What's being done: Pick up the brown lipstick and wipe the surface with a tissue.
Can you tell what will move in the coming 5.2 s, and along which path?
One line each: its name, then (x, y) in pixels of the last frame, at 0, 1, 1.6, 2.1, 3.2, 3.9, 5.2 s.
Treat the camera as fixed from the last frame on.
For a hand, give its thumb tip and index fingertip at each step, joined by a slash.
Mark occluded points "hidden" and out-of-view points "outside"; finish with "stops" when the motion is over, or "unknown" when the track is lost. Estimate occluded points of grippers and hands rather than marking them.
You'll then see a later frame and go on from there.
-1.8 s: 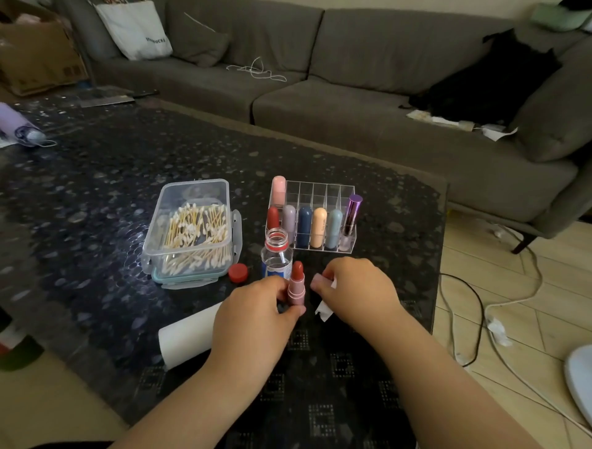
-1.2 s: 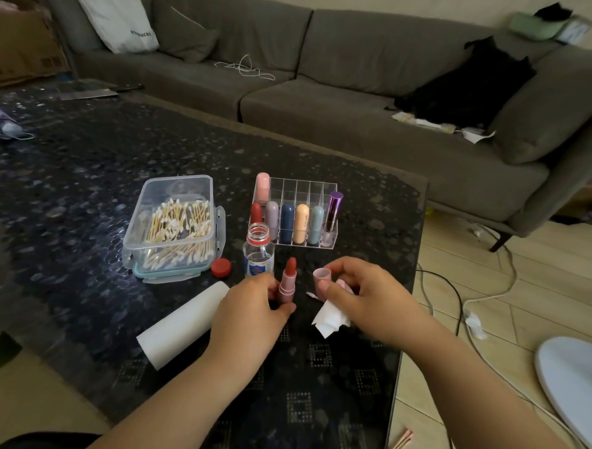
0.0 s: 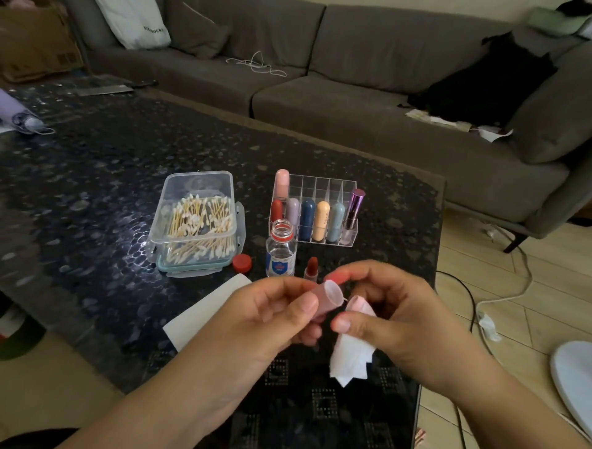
crumpled white tissue: (352, 350) (369, 330) (364, 312) (368, 310) (372, 313) (366, 328) (369, 317)
left hand: (316, 303)/(330, 300) (334, 314)/(335, 303) (329, 333)/(337, 293) (337, 306)/(340, 289) (336, 305)/(335, 283) (341, 316)/(344, 290) (329, 305)/(344, 297)
right hand: (325, 326)/(321, 282) (333, 316)/(340, 306) (332, 303)/(335, 278) (348, 302)/(346, 298) (355, 299)/(348, 299) (343, 303)/(342, 314) (344, 301)/(345, 297)

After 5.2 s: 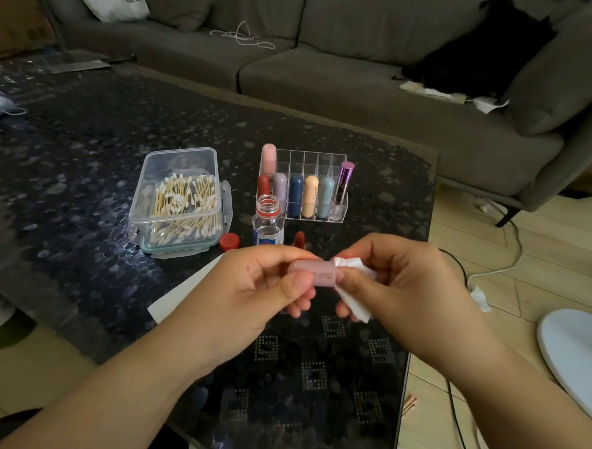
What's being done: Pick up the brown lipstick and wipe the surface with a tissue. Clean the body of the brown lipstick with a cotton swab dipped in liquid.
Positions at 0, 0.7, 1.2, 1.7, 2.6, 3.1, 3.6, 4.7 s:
pink lipstick tube with red-brown bullet: (299, 242) (299, 242) (299, 242) (299, 242) (299, 242) (309, 237) (300, 155) hidden
pink lipstick cap: (313, 273) (273, 283) (263, 274) (262, 268) (268, 257) stops
crumpled white tissue: (352, 287) (354, 259) (329, 251) (337, 248) stops
pink-stained cotton swab: hidden (336, 275) (336, 275) (336, 275) (350, 255) (358, 238) (384, 200) (371, 197)
left hand: (313, 278)/(330, 269) (274, 296)/(279, 277) (272, 290)/(271, 276) (266, 297)/(255, 288) (299, 284)/(275, 258) (316, 268)/(298, 268) (329, 263)/(326, 228) (319, 269)/(333, 228)
right hand: (330, 273)/(330, 270) (354, 245)/(355, 243) (339, 242)/(337, 236) (299, 268)/(300, 242) (346, 251)/(346, 257) (355, 242)/(355, 249) (381, 215)/(365, 215) (356, 206)/(351, 208)

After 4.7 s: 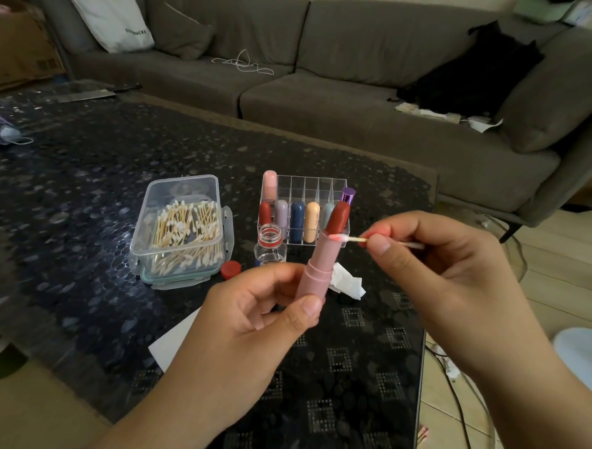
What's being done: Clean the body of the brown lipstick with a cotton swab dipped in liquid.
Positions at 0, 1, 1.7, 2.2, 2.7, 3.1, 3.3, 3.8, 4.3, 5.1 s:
pink lipstick tube with red-brown bullet: (323, 256) (330, 261) (341, 273) (341, 271) (335, 268) (335, 264) (333, 262) (336, 263) (332, 268) (333, 269)
pink-stained cotton swab: (376, 242) (390, 240) (396, 245) (394, 239) (393, 239) (391, 237) (395, 237) stops
left hand: (325, 314)/(337, 268) (326, 320)/(344, 282) (337, 313)/(362, 294) (338, 291)/(379, 290) (329, 279)/(376, 292) (337, 294)/(355, 285) (336, 292)/(352, 278) (334, 286)/(360, 283) (328, 280)/(373, 294) (329, 281)/(374, 295)
right hand: (362, 248)/(355, 247) (390, 244)/(372, 252) (388, 256)/(379, 257) (393, 244)/(375, 253) (394, 242)/(372, 254) (392, 240)/(370, 253) (397, 240)/(375, 253) stops

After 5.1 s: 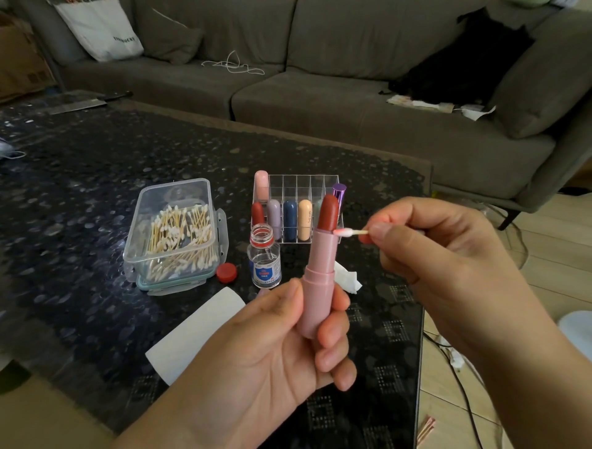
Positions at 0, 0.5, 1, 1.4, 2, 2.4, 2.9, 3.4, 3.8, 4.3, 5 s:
pink lipstick tube with red-brown bullet: (320, 266) (319, 266) (313, 263) (311, 261) (308, 258) (302, 254) (293, 253) (299, 248) (299, 252) stops
pink-stained cotton swab: (376, 231) (378, 232) (371, 233) (371, 227) (368, 233) (360, 250) (364, 233) (359, 233) (356, 234) (356, 235) (355, 247)
left hand: (317, 278)/(362, 290) (316, 271)/(359, 290) (308, 268)/(352, 282) (308, 268)/(353, 286) (306, 272)/(351, 279) (301, 268)/(336, 277) (286, 274)/(332, 281) (298, 274)/(332, 278) (302, 279)/(333, 280) (302, 281)/(333, 278) (292, 282)/(322, 285)
right hand: (380, 231)/(358, 248) (381, 231)/(360, 243) (368, 235)/(350, 252) (376, 232)/(355, 245) (363, 234)/(349, 246) (344, 250)/(340, 263) (376, 239)/(352, 243) (355, 238)/(352, 242) (349, 242)/(348, 247) (348, 242)/(349, 247) (341, 253)/(345, 260)

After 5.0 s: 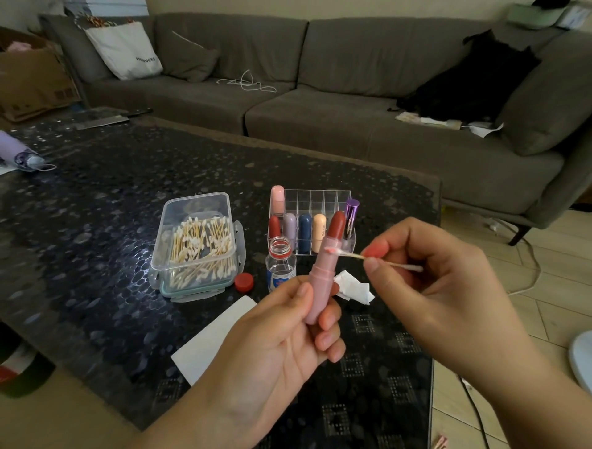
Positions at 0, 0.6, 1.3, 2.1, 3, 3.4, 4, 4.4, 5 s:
pink lipstick tube with red-brown bullet: (324, 267) (322, 266) (315, 266) (319, 265) (317, 261) (317, 261) (317, 262) (317, 261) (311, 263)
pink-stained cotton swab: (374, 260) (368, 269) (362, 275) (362, 273) (367, 267) (365, 263) (371, 253) (371, 252) (360, 263)
left hand: (316, 291)/(341, 294) (320, 290)/(341, 294) (324, 295)/(326, 286) (315, 297)/(328, 285) (322, 293)/(319, 271) (323, 294)/(322, 274) (327, 298)/(321, 276) (324, 298)/(316, 278) (321, 294)/(303, 279)
right hand: (360, 266)/(364, 272) (354, 275)/(358, 281) (349, 284)/(354, 285) (350, 279)/(353, 279) (354, 272)/(358, 276) (358, 268)/(357, 271) (358, 257)/(364, 265) (366, 258)/(367, 264) (351, 268)/(353, 276)

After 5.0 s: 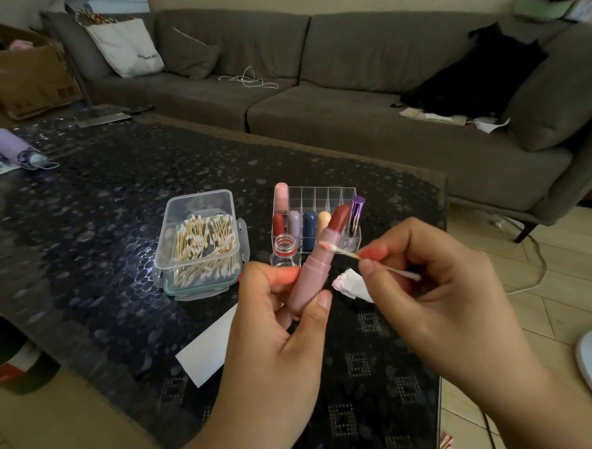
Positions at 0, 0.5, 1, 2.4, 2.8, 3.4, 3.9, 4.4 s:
pink lipstick tube with red-brown bullet: (318, 261) (319, 261) (314, 260) (315, 259) (318, 257) (319, 257) (323, 255) (332, 260)
pink-stained cotton swab: (370, 262) (360, 270) (357, 270) (372, 252) (356, 268) (371, 264) (376, 259) (379, 263)
left hand: (329, 294)/(310, 278) (337, 284)/(333, 258) (306, 273)/(331, 278) (323, 292)/(310, 277) (323, 286)/(318, 272) (329, 282)/(329, 276) (313, 281)/(345, 280) (336, 293)/(343, 279)
right hand: (361, 267)/(363, 275) (352, 277)/(354, 285) (348, 277)/(350, 284) (366, 258)/(367, 264) (349, 276)/(349, 280) (361, 263)/(362, 270) (367, 258)/(365, 270) (367, 261)/(369, 275)

